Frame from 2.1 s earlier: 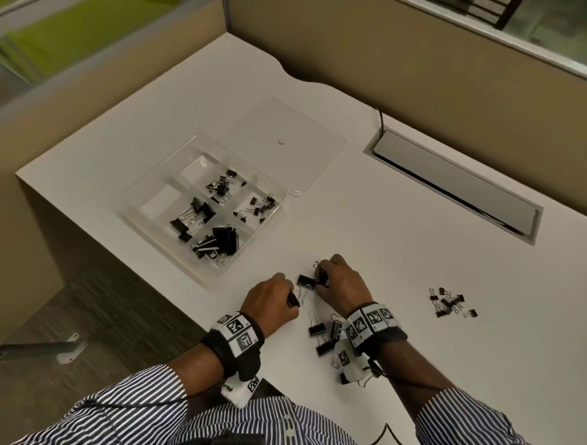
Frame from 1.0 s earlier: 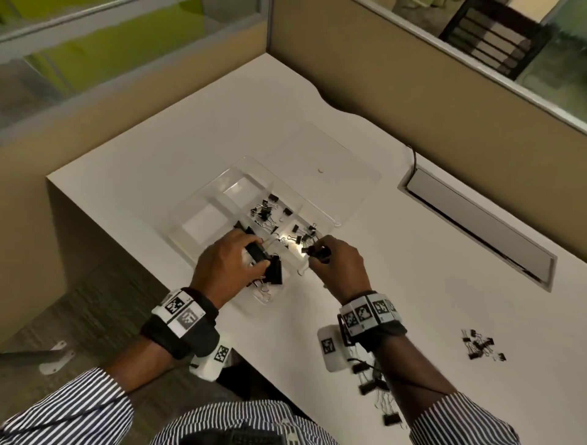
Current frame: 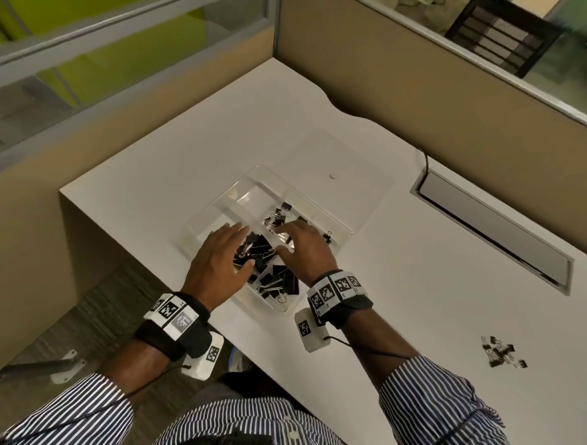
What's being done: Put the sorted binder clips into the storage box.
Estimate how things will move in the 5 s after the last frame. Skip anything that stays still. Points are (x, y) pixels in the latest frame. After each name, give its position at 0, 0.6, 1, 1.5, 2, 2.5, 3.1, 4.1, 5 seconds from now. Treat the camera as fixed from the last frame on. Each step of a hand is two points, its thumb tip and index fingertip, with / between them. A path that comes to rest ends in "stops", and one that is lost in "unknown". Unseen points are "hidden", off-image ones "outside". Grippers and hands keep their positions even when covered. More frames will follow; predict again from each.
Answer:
black binder clips: hidden hidden (423, 375) (423, 375) (416, 359) (404, 363) (416, 371) (390, 338) (370, 327)
black binder clips: hidden hidden (436, 374) (431, 374) (442, 366) (433, 387) (439, 418) (439, 401) (406, 359)
left hand: (251, 260)/(244, 225) (367, 302)/(361, 255) (423, 344)/(417, 295) (413, 383)/(415, 342) (418, 372)/(415, 351) (406, 375)/(404, 353) (415, 386)/(417, 372) (399, 351)/(399, 330) (379, 341)/(380, 320)
right hand: (277, 246)/(275, 229) (368, 291)/(375, 260) (439, 340)/(446, 310) (434, 384)/(427, 362) (441, 372)/(439, 364) (445, 396)/(434, 387) (452, 427)/(437, 406) (444, 411)/(444, 404) (418, 380)/(414, 367)

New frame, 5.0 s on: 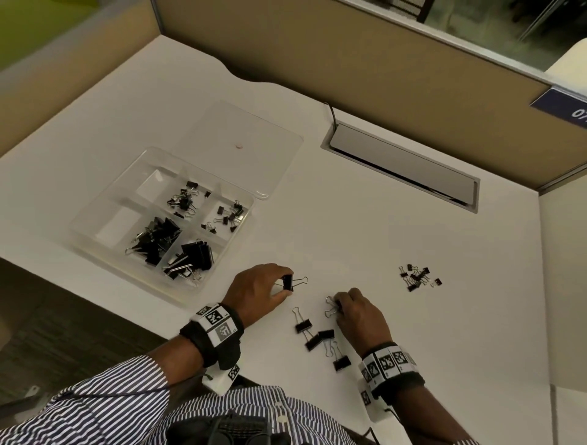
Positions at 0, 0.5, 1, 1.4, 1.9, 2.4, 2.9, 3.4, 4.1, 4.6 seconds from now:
black binder clips: (288, 283) (228, 242) (113, 212) (116, 228) stops
black binder clips: (337, 306) (290, 237) (152, 197) (125, 219) stops
black binder clips: (303, 325) (303, 325) (303, 325) (303, 325) (303, 325) (303, 325) (305, 325) (301, 323) (314, 336) (311, 339)
black binder clips: hidden hidden hidden hidden hidden hidden (355, 333) (351, 326) (342, 322) (349, 363)
left hand: (290, 293)/(290, 273) (231, 255)/(226, 232) (108, 223)/(97, 204) (71, 225)/(52, 198) (127, 234)/(109, 198) (267, 282)/(258, 243) (309, 331)/(313, 305) (298, 336)/(311, 315) (317, 351)/(321, 331) (315, 354)/(323, 335)
right hand: (341, 320)/(337, 309) (281, 247)/(277, 234) (127, 204)/(124, 193) (102, 208)/(87, 194) (140, 219)/(135, 189) (263, 270)/(267, 235) (348, 322)/(343, 296) (346, 327)/(349, 318) (344, 328)/(342, 321) (354, 362)/(343, 357)

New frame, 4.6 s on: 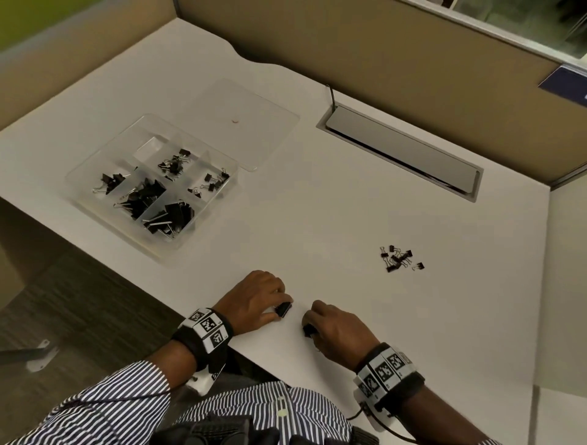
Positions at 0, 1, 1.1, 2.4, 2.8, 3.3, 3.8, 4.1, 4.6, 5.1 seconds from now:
black binder clips: (283, 309) (273, 270) (264, 255) (110, 179) (110, 179) (110, 179) hidden hidden hidden hidden
black binder clips: (310, 329) (308, 283) (298, 262) (109, 147) (117, 164) (117, 164) hidden hidden hidden hidden
left hand: (279, 319)/(289, 302) (278, 283)/(273, 271) (269, 266)/(265, 253) (74, 149)/(78, 139) (101, 141)/(94, 110) (223, 166)/(220, 128) (342, 227)/(346, 191) (384, 271)/(397, 234) (383, 253)/(388, 250) (388, 246)/(386, 244)
right hand: (315, 329)/(305, 323) (305, 294)/(299, 282) (296, 274)/(288, 263) (94, 153)/(91, 139) (129, 143)/(128, 125) (226, 160)/(242, 133) (352, 219)/(367, 197) (392, 262)/(412, 240) (393, 267)/(400, 256) (397, 255)/(400, 250)

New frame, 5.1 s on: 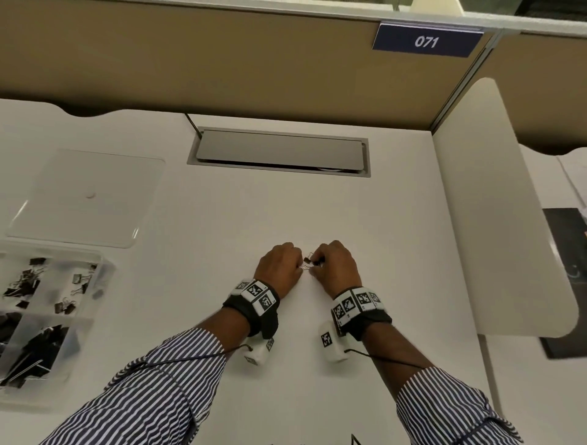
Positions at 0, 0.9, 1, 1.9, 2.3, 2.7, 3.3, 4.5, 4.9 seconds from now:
bunch of small black binder clips: (310, 261) (329, 266) (328, 265) (320, 267) (319, 268) (321, 266) (321, 267) (307, 269) (307, 270)
left hand: (300, 265)/(298, 263) (309, 263)/(306, 256) (305, 263)/(302, 257) (289, 258)/(297, 250) (292, 263)/(287, 265) (296, 254)/(292, 273) (289, 251)/(295, 262) (268, 257)/(268, 256) (270, 260)/(268, 259)
right hand: (313, 269)/(314, 262) (354, 261)/(347, 249) (355, 258)/(348, 246) (337, 269)/(345, 266) (336, 275)/(341, 274) (349, 239)/(331, 254) (346, 253)/(337, 247) (315, 286)/(297, 262) (312, 285)/(296, 263)

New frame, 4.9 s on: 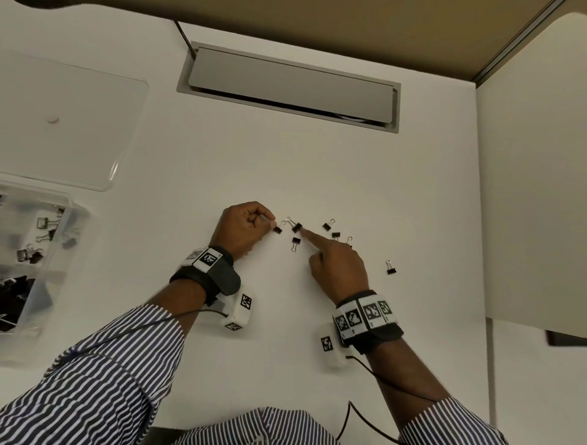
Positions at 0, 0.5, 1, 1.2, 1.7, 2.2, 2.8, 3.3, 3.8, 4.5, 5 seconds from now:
bunch of small black binder clips: (315, 236) (313, 243) (334, 244) (316, 242) (309, 248) (310, 244) (291, 239) (288, 245) (252, 247) (58, 241) outside
small black binder clip: (296, 227) (285, 216) stops
left hand: (273, 221)/(271, 220) (270, 216)/(267, 219) (270, 217)/(269, 221) (270, 229)/(269, 226) (312, 264)/(298, 243) (301, 247)/(297, 245) (287, 247)/(284, 247) (282, 259)/(279, 256) (244, 261)/(241, 255) (9, 262)/(14, 252) outside
right hand: (320, 254)/(304, 227) (320, 243)/(308, 230) (368, 257)/(356, 246) (357, 246)/(342, 230) (318, 260)/(313, 237) (311, 253)/(311, 244) (299, 245)/(295, 245) (285, 257)/(286, 255) (253, 259)/(250, 255) (25, 254)/(23, 249) outside

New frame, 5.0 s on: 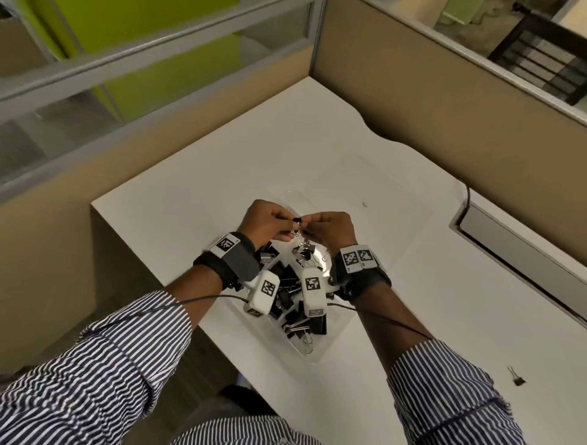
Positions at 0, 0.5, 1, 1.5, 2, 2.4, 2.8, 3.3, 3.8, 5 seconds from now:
small black binder clip: (517, 379) (517, 379) (517, 379) (517, 379) (517, 379) (517, 379) (517, 379) (519, 377) (491, 365) (325, 275)
tiny black binder clip: (513, 411) (513, 411) (513, 411) (518, 413) (523, 415) (523, 414) (529, 409) (521, 413) (497, 402) (279, 213)
tiny black binder clip: (519, 426) (519, 426) (519, 426) (519, 426) (519, 426) (522, 421) (533, 412) (514, 407) (489, 396) (281, 215)
left hand: (298, 229)/(294, 224) (291, 202)/(292, 196) (373, 271)/(365, 230) (483, 389)/(476, 335) (512, 411)/(520, 400) (510, 406)/(510, 403) (525, 400)/(526, 400) (513, 402)/(511, 397) (487, 389)/(480, 383) (280, 209)/(282, 198)
right hand: (305, 228)/(305, 226) (310, 206)/(306, 201) (372, 272)/(383, 244) (474, 386)/(486, 354) (528, 431)/(532, 422) (525, 423)/(528, 421) (535, 414)/(538, 413) (542, 396)/(536, 384) (507, 381)/(502, 375) (321, 274)/(320, 269)

